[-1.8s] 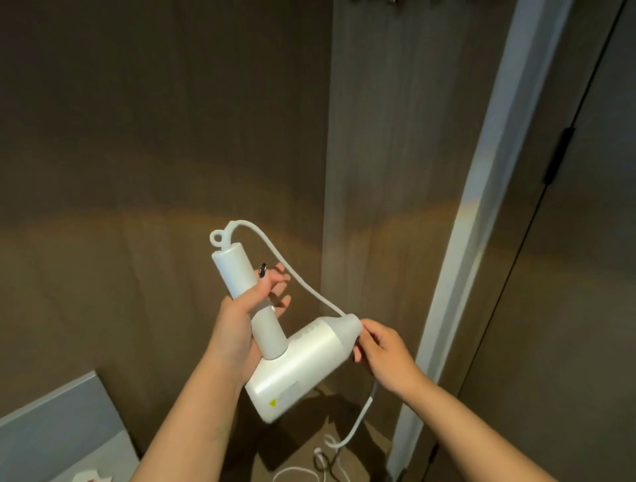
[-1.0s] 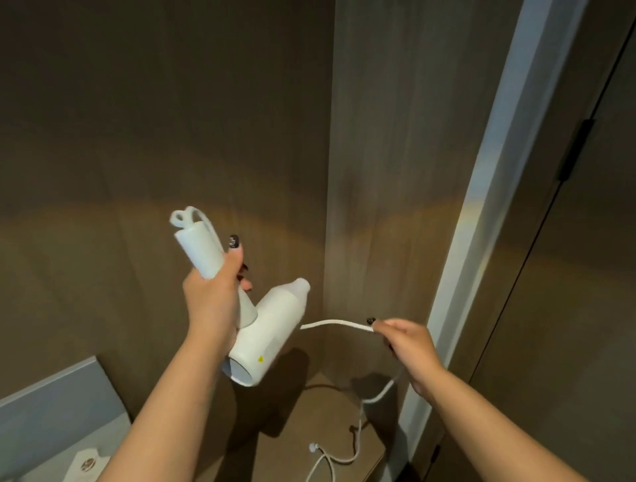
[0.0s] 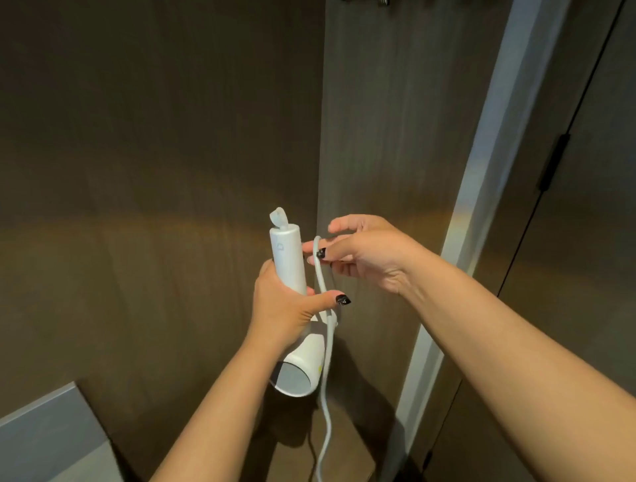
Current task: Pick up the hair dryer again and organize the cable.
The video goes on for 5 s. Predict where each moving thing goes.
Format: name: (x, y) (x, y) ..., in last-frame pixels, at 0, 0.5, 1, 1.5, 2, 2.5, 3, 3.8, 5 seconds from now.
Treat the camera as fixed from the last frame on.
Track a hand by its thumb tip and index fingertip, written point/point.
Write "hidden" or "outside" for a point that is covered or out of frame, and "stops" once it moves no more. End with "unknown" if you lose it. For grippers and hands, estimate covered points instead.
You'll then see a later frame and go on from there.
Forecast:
white folding hair dryer with cord: (300, 343) (321, 359) (321, 363) (311, 301) (261, 350) (297, 353) (307, 370) (372, 389) (344, 479)
left hand: (344, 293)/(304, 256) (344, 314)/(338, 272) (347, 304)/(340, 286) (291, 228)/(280, 232) (309, 287)/(281, 277) (325, 291)/(292, 277) (326, 302)/(315, 289) (387, 332)/(377, 299) (308, 403)/(310, 397)
right hand: (321, 254)/(322, 229) (325, 253)/(320, 236) (383, 246)/(380, 242) (359, 393)/(352, 393) (364, 299)/(362, 296) (318, 243)/(308, 246) (329, 257)/(322, 272) (396, 339)/(400, 359) (404, 417)/(405, 415)

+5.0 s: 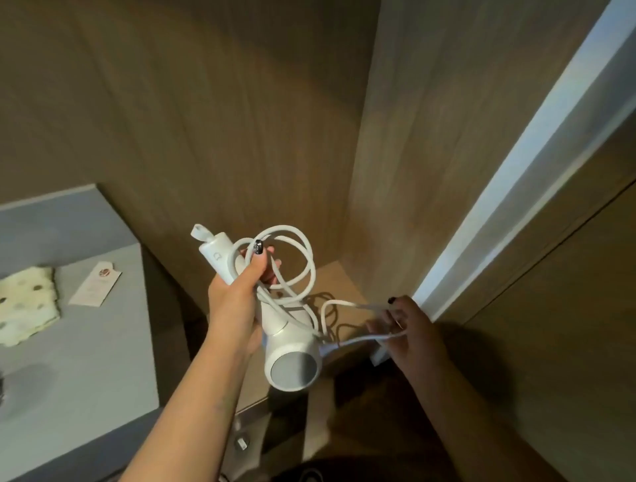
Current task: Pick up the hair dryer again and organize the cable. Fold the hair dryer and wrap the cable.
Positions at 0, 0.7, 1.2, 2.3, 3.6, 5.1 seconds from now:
white folding hair dryer with cord: (281, 328) (120, 455) outside hidden hidden outside
left hand: (267, 254)/(271, 250) (105, 373)/(111, 356) outside unknown
right hand: (386, 306)/(385, 303) (137, 325)/(113, 298) outside unknown

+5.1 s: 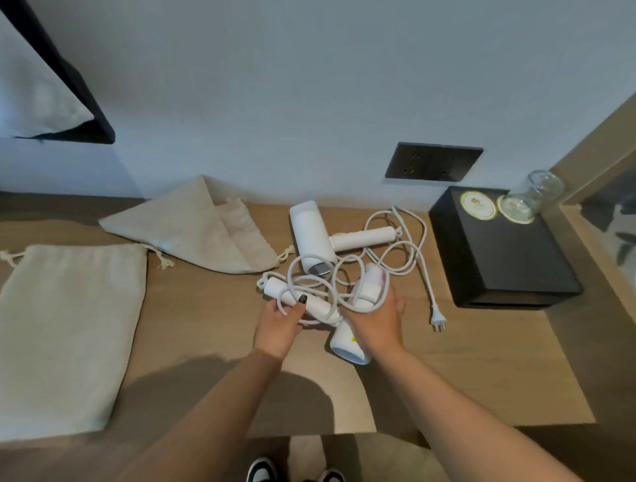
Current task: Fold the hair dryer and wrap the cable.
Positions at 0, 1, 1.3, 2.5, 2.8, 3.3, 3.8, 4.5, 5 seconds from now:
white folding hair dryer with cord: (346, 316) (344, 306) (344, 305) (334, 320) (334, 313) (332, 323) (234, 247) (250, 243) (213, 235)
left hand: (304, 304)/(300, 298) (301, 301)/(299, 282) (301, 307)/(298, 290) (312, 344)/(311, 309) (305, 324)/(307, 291) (304, 313)/(295, 300) (255, 282)/(250, 271) (247, 284)/(263, 270) (224, 275)/(249, 257)
right hand: (336, 304)/(381, 270) (375, 286)/(377, 275) (379, 286)/(381, 277) (347, 343)/(355, 312) (336, 339)/(350, 303) (325, 360)/(353, 320) (314, 295)/(324, 262) (396, 256)/(406, 235) (263, 298)/(261, 293)

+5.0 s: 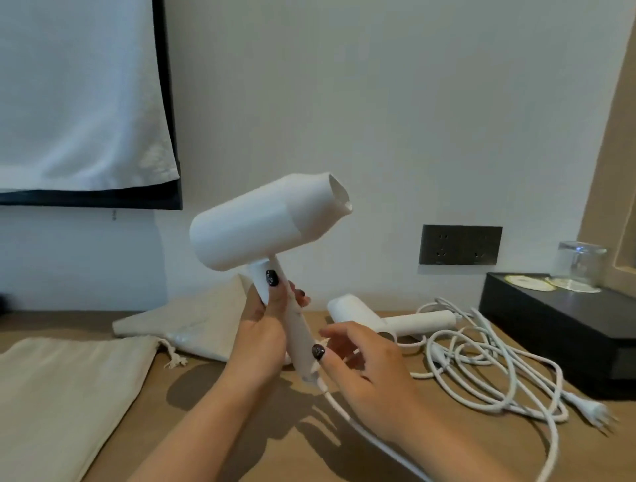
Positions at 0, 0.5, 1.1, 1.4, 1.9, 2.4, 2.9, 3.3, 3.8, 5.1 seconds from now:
white folding hair dryer with cord: (270, 233) (375, 267) (328, 297) (318, 305) (312, 305) (303, 287) (308, 285) (299, 297) (348, 333) (341, 300)
left hand: (277, 277)/(299, 286) (321, 291)/(339, 281) (346, 346)/(334, 325) (328, 355)/(319, 322) (320, 338)/(309, 322) (318, 314)/(302, 303) (327, 307)/(312, 290) (314, 311)/(303, 293) (307, 338)/(313, 315) (332, 349)/(319, 298)
right hand: (317, 345)/(315, 334) (340, 346)/(344, 338) (411, 335)/(426, 312) (392, 332)/(407, 310) (380, 359)/(392, 348) (365, 341)/(387, 352) (344, 335)/(364, 354) (331, 350)/(342, 342) (388, 321)/(404, 275) (351, 352)/(352, 367)

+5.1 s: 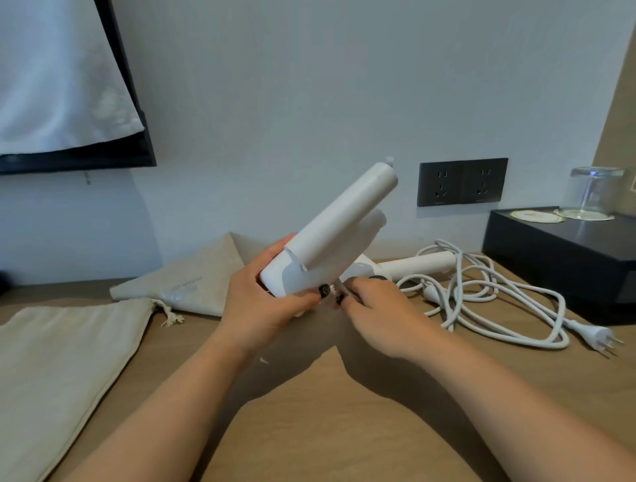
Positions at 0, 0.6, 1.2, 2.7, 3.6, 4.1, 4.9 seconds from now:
white folding hair dryer with cord: (326, 242) (339, 247) (329, 254) (343, 226) (334, 240) (319, 235) (306, 232)
left hand: (320, 293)/(302, 243) (311, 287)/(301, 229) (306, 307)/(332, 275) (306, 262)/(319, 219) (325, 303)/(332, 270) (328, 300)/(310, 259) (308, 278)/(273, 237)
right hand: (342, 295)/(344, 310) (346, 239)/(334, 279) (344, 267)/(350, 277) (357, 234)/(342, 276) (363, 251)/(345, 261) (347, 247)/(362, 295) (361, 238)/(339, 306)

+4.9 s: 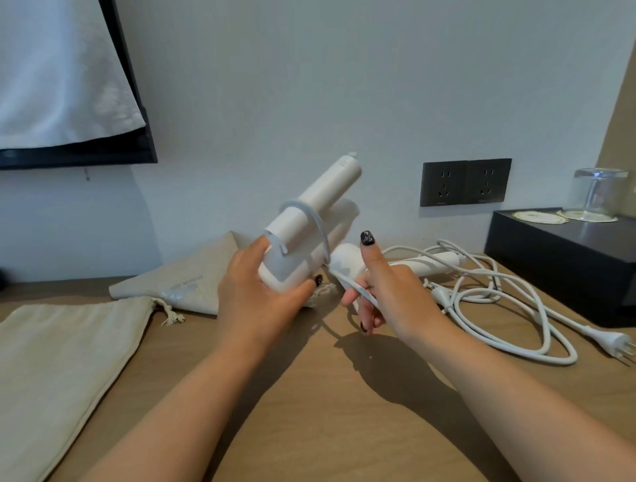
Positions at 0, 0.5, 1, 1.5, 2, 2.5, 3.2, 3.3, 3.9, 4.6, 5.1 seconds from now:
white folding hair dryer with cord: (310, 231) (324, 252) (326, 241) (331, 233) (309, 243) (317, 241) (354, 239) (352, 235) (320, 236) (332, 245) (354, 254)
left hand: (311, 278)/(276, 235) (275, 274)/(299, 233) (276, 249)/(302, 223) (324, 298)/(276, 208) (328, 306)/(302, 251) (320, 301)/(278, 218) (354, 296)/(290, 221) (347, 289)/(324, 241) (326, 284)/(297, 244) (321, 297)/(298, 227) (319, 287)/(324, 241)
right hand: (368, 237)/(343, 306) (357, 238)/(339, 295) (360, 253)/(357, 281) (352, 270)/(371, 289) (350, 266)/(345, 268) (339, 269)/(352, 308) (369, 254)/(369, 277) (376, 258)/(368, 274) (356, 259)/(343, 281) (374, 239)/(345, 272) (376, 233)/(348, 273)

